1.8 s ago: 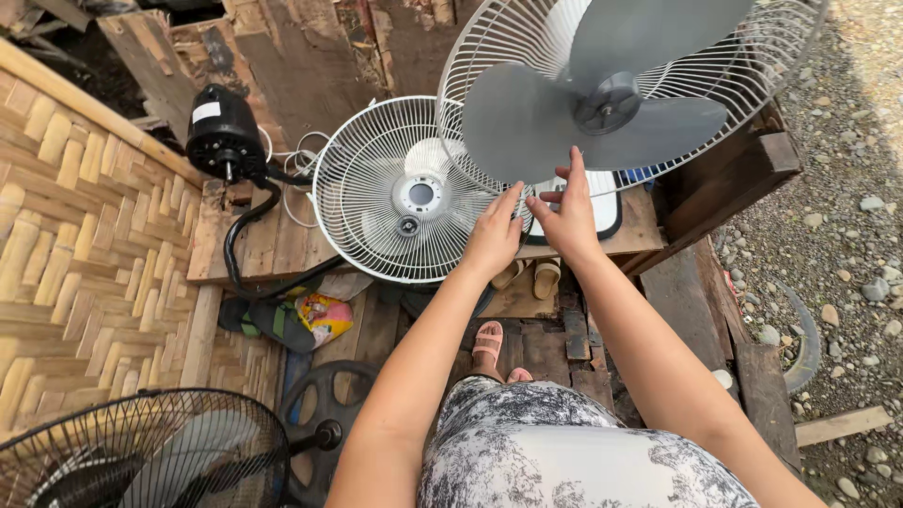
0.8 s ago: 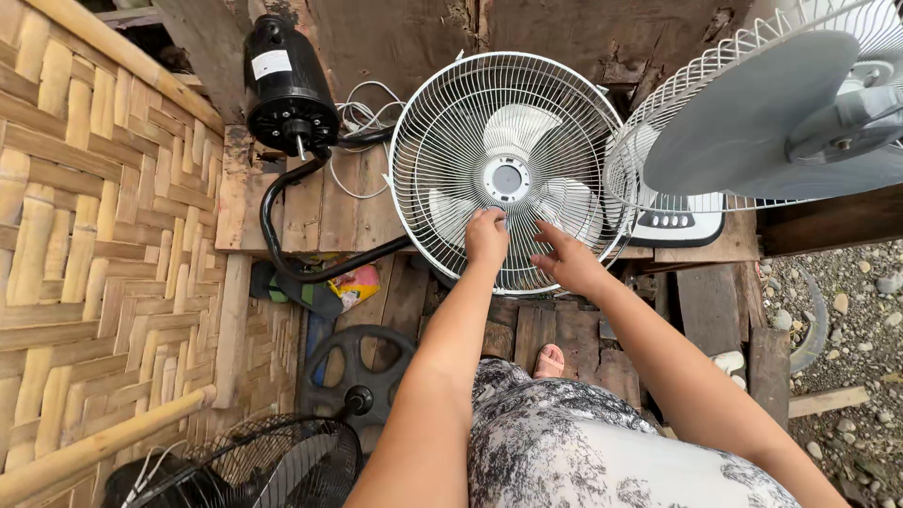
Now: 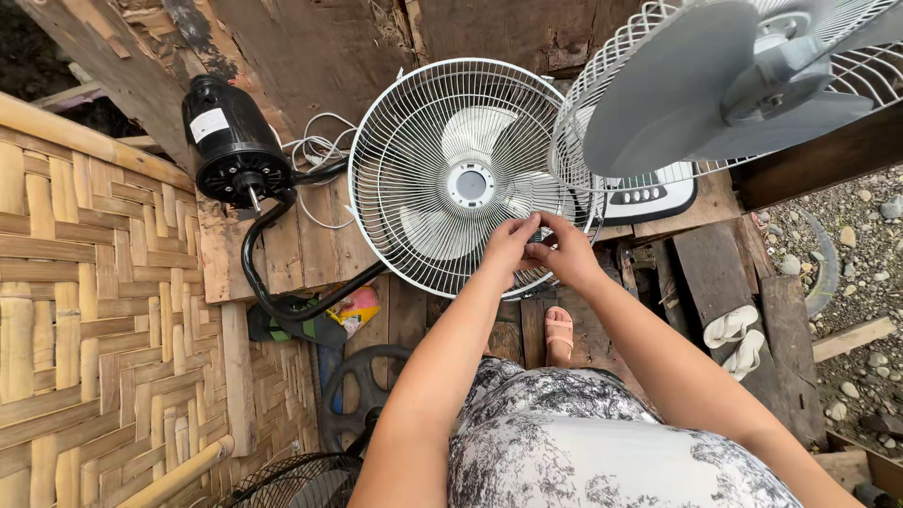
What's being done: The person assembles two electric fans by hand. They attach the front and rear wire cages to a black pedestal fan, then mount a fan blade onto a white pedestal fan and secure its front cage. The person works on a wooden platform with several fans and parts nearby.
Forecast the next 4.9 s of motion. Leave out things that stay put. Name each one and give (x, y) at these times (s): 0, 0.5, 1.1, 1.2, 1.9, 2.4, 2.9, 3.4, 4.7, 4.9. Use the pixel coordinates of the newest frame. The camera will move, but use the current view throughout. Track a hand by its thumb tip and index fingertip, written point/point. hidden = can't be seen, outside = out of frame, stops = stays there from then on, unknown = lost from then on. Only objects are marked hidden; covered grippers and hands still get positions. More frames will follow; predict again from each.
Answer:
dark gray blade lock cap: (539, 238) (716, 187) (799, 131) (800, 128) (817, 132) (811, 127) (802, 130) (792, 130) (824, 127) (828, 127)
gray three-blade fan propeller: (769, 85) (769, 85) (746, 95) (746, 93) (754, 97) (749, 93) (744, 94) (742, 95) (735, 84) (739, 85)
left hand: (533, 216)/(530, 222) (683, 183)/(663, 166) (740, 97)/(772, 38) (737, 100)/(768, 43) (747, 108)/(756, 76) (740, 104)/(754, 72) (736, 106)/(745, 78) (733, 108)/(742, 83) (725, 97)/(728, 75) (728, 99)/(730, 77)
right hand: (530, 249)/(535, 213) (681, 193)/(690, 161) (731, 144)/(770, 121) (732, 139)/(770, 119) (746, 134)/(786, 125) (731, 137)/(785, 116) (727, 136)/(790, 115) (727, 136)/(765, 126) (726, 149)/(822, 118) (725, 153)/(825, 115)

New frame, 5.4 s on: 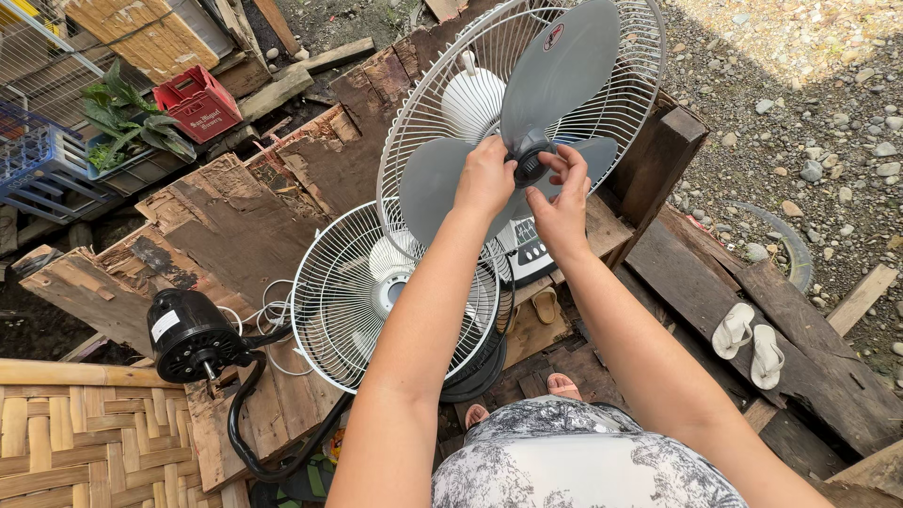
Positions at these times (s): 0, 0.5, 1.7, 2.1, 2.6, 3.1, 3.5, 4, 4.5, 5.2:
dark gray blade lock cap: (532, 165) (533, 167) (539, 164) (539, 163) (540, 158) (540, 158) (538, 160) (539, 153) (546, 151) (563, 127)
gray three-blade fan propeller: (529, 150) (530, 152) (532, 149) (533, 148) (531, 145) (530, 145) (533, 148) (529, 141) (536, 142) (551, 124)
left hand: (513, 163)/(506, 153) (512, 164)/(505, 153) (522, 151)/(504, 163) (523, 149)/(501, 164) (526, 146)/(504, 159) (533, 133)/(512, 154) (537, 132)/(512, 155) (535, 130)/(514, 153) (536, 136)/(519, 138) (461, 306)/(459, 295)
right hand: (527, 193)/(556, 149) (536, 172)/(555, 159) (526, 167)/(545, 166) (529, 164)/(542, 169) (529, 169)/(550, 165) (539, 156)/(538, 177) (532, 165)/(543, 186) (533, 158)/(541, 180) (540, 167)/(551, 178) (488, 266)/(492, 271)

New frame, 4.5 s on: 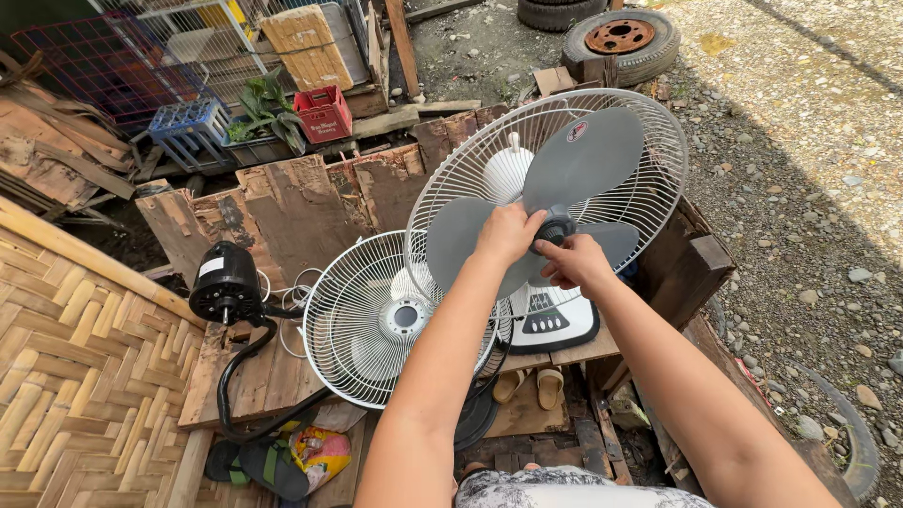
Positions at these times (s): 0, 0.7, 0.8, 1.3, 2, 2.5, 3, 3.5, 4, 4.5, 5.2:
dark gray blade lock cap: (555, 233) (577, 218) (577, 218) (577, 218) (577, 218) (577, 218) (577, 218) (577, 218) hidden hidden hidden
white wire front fan cage: (404, 317) (404, 317) (404, 317) (402, 301) (390, 291) (387, 297) (446, 322) (531, 424) (533, 412) (541, 323) (569, 247)
gray three-blade fan propeller: (549, 222) (567, 211) stops
left hand: (543, 213)/(531, 211) (429, 340)/(432, 330) (443, 357)/(438, 353) (428, 398)/(436, 389) (394, 358)/(335, 330) (367, 395)/(351, 390) (327, 433)/(340, 428) (364, 395)/(379, 378) (392, 386)/(403, 396) (353, 340)/(371, 345) (392, 328)/(385, 316)
right hand: (539, 242)/(549, 257) (464, 312)/(466, 319) (457, 325)/(460, 332) (456, 368)/(449, 356) (436, 359)/(435, 359) (469, 358)/(467, 349) (634, 317)/(617, 343) (598, 371)/(601, 384) (600, 332)/(607, 337) (760, 264)/(703, 268) (737, 144)/(726, 150)

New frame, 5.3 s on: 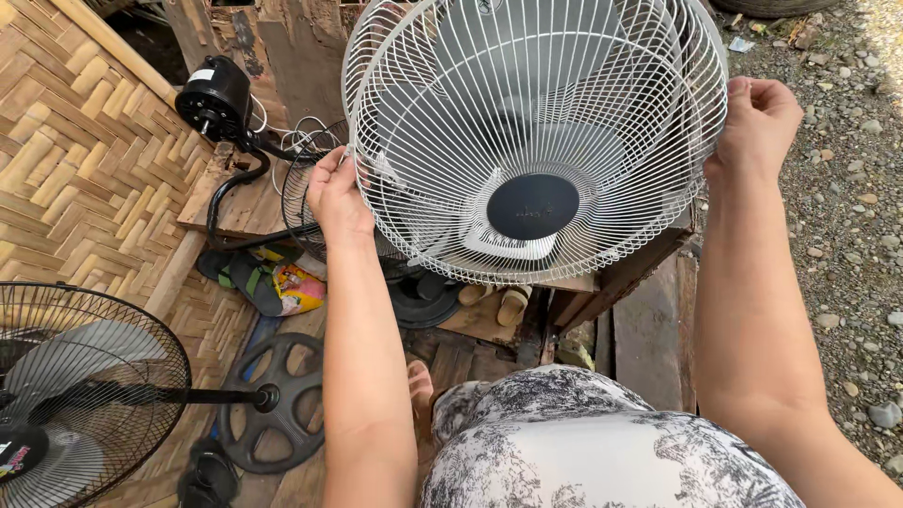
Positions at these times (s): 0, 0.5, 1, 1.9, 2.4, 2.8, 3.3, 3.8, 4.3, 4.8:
white wire front fan cage: (536, 141) (536, 130) (528, 121) (540, 121) (533, 124) (527, 118) (527, 113) (540, 110) (539, 113) (553, 114)
left hand: (349, 158)/(343, 149) (342, 126)/(345, 127) (347, 108)/(351, 109) (357, 111)/(361, 113) (358, 114)/(362, 115) (358, 112)/(365, 106) (358, 109)/(367, 105) (360, 115)/(371, 104) (362, 120)/(351, 99) (371, 108)/(368, 88)
right hand: (742, 75)/(733, 82) (740, 69)/(734, 85) (721, 77)/(715, 87) (733, 90)/(725, 107) (722, 100)/(712, 115) (710, 107)/(712, 99) (711, 103)/(706, 96) (722, 106)/(711, 104) (732, 114)/(737, 87) (753, 140)/(758, 118)

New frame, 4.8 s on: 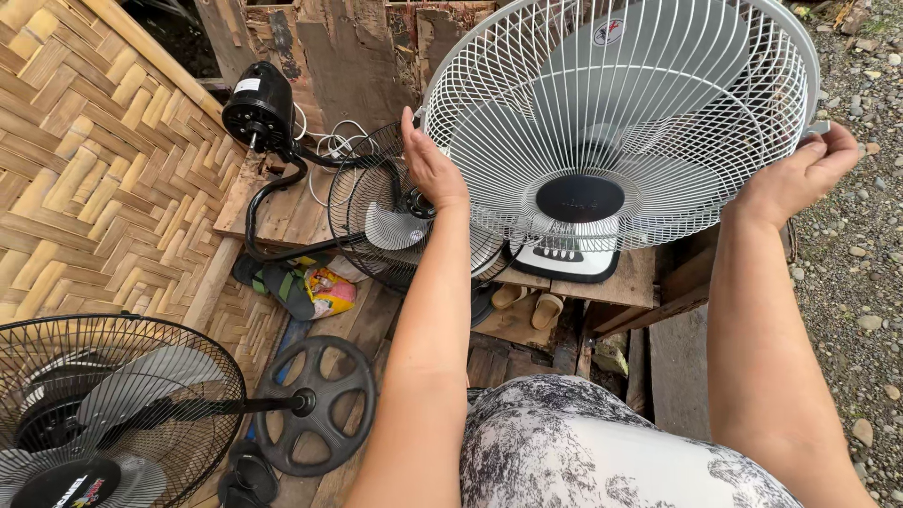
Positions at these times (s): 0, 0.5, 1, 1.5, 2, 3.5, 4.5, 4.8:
white wire front fan cage: (607, 127) (579, 127) (582, 134) (590, 131) (606, 133) (568, 127) (592, 131) (593, 141)
left hand: (413, 131)/(404, 107) (407, 130)/(388, 115) (414, 128)/(408, 122) (387, 118)/(416, 115) (431, 95)/(451, 104) (760, 46)/(756, 42) outside (557, 8)/(536, 3)
right hand: (824, 144)/(829, 121) (789, 124)/(790, 113) (784, 130)/(789, 117) (790, 132)/(791, 112) (808, 133)/(793, 122) (770, 132)/(787, 111) (821, 119)/(774, 112) (808, 106)/(745, 123)

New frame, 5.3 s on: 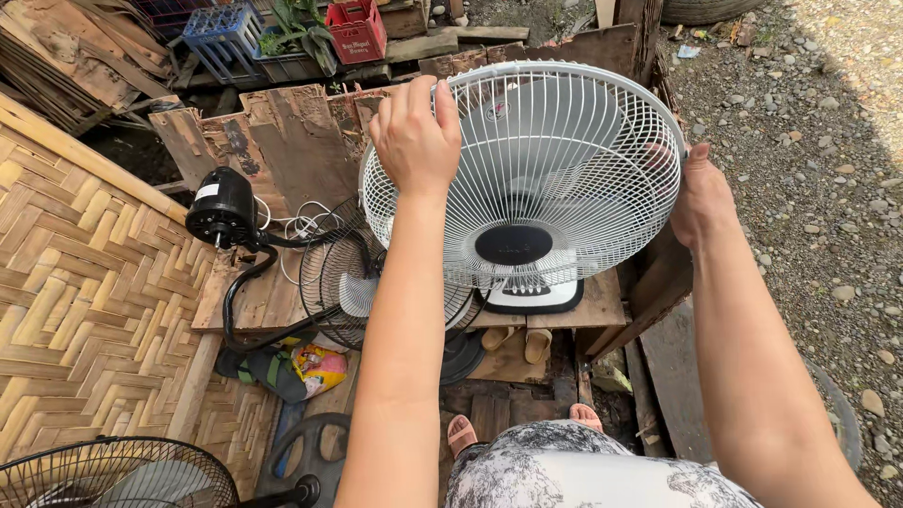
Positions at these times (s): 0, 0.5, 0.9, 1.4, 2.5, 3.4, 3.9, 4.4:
white wire front fan cage: (519, 186) (507, 167) (488, 178) (475, 188) (477, 195) (473, 196) (471, 192) (461, 195)
left hand: (442, 84)/(431, 81) (385, 255)/(382, 258) (501, 289)/(529, 281) (551, 278)/(551, 268) (575, 268)/(579, 258) (580, 262)/(582, 241) (543, 289)/(560, 272) (504, 292)/(544, 270)
right hand: (710, 142)/(656, 145) (680, 181)/(642, 185) (658, 189)/(629, 196) (645, 214)/(639, 218) (640, 218)/(629, 213) (637, 220)/(626, 212) (631, 216)/(622, 212) (619, 215)/(615, 218)

